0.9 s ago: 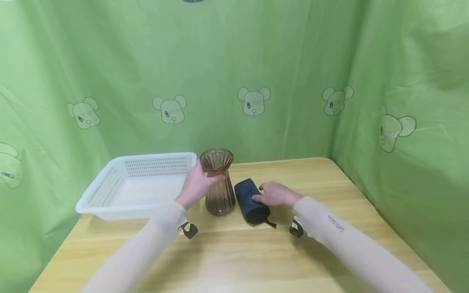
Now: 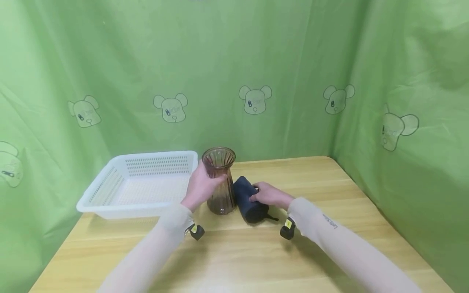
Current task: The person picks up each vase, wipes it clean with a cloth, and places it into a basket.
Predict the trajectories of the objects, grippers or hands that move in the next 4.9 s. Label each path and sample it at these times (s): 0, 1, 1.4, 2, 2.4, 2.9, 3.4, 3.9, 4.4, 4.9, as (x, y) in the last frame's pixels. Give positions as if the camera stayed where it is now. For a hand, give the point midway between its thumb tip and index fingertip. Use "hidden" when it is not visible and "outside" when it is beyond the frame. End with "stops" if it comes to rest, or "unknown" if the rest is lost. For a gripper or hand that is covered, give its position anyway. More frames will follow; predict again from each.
dark navy folded cloth: (250, 199) (245, 177) (244, 181) (248, 203) (249, 197) (248, 188) (247, 192) stops
right hand: (261, 193) (259, 169) (253, 166) (251, 190) (251, 180) (252, 172) (251, 175) stops

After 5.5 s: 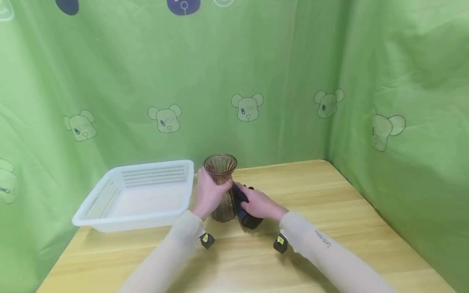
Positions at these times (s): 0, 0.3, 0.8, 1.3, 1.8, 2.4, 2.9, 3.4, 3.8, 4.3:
dark navy folded cloth: (247, 207) (243, 187) (245, 201) (248, 197) (245, 188) (250, 207) (246, 189) (247, 201) (248, 205) (243, 188)
right hand: (249, 191) (249, 173) (247, 186) (249, 183) (247, 173) (250, 192) (246, 173) (248, 186) (249, 190) (246, 171)

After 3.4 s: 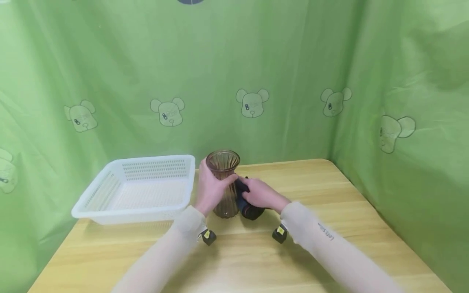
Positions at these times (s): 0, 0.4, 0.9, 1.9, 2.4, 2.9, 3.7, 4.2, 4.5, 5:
dark navy folded cloth: (249, 199) (251, 204) (246, 186) (248, 187) (248, 200) (250, 204) (249, 202) (250, 200) (248, 181) (249, 202)
right hand: (251, 183) (252, 188) (250, 169) (249, 169) (250, 185) (251, 188) (250, 191) (249, 185) (248, 165) (250, 188)

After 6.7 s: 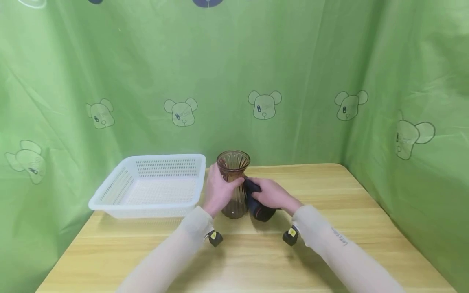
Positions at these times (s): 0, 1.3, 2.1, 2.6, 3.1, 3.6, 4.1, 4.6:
dark navy folded cloth: (259, 200) (259, 198) (257, 192) (258, 197) (258, 186) (258, 200) (259, 189) (257, 194)
right hand: (260, 185) (260, 182) (261, 175) (261, 182) (262, 169) (260, 185) (260, 172) (259, 179)

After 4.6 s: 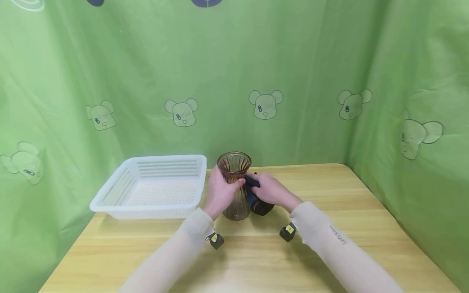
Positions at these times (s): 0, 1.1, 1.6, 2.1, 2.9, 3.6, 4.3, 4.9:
dark navy folded cloth: (259, 195) (257, 188) (261, 210) (261, 192) (261, 209) (257, 195) (259, 199) (258, 202)
right hand: (260, 180) (260, 170) (262, 196) (262, 175) (262, 195) (259, 178) (260, 182) (260, 185)

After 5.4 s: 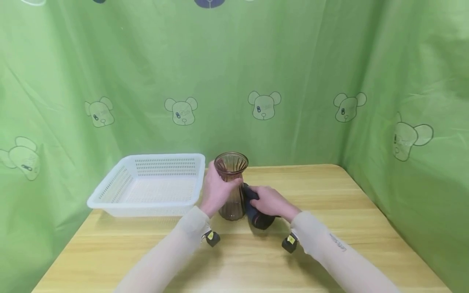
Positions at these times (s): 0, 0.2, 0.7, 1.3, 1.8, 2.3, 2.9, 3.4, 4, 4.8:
dark navy folded cloth: (257, 208) (257, 194) (257, 199) (259, 203) (255, 192) (256, 211) (254, 190) (254, 190) (257, 206) (256, 209)
right hand: (259, 192) (259, 178) (258, 184) (257, 188) (256, 175) (259, 197) (258, 172) (258, 173) (258, 190) (258, 194)

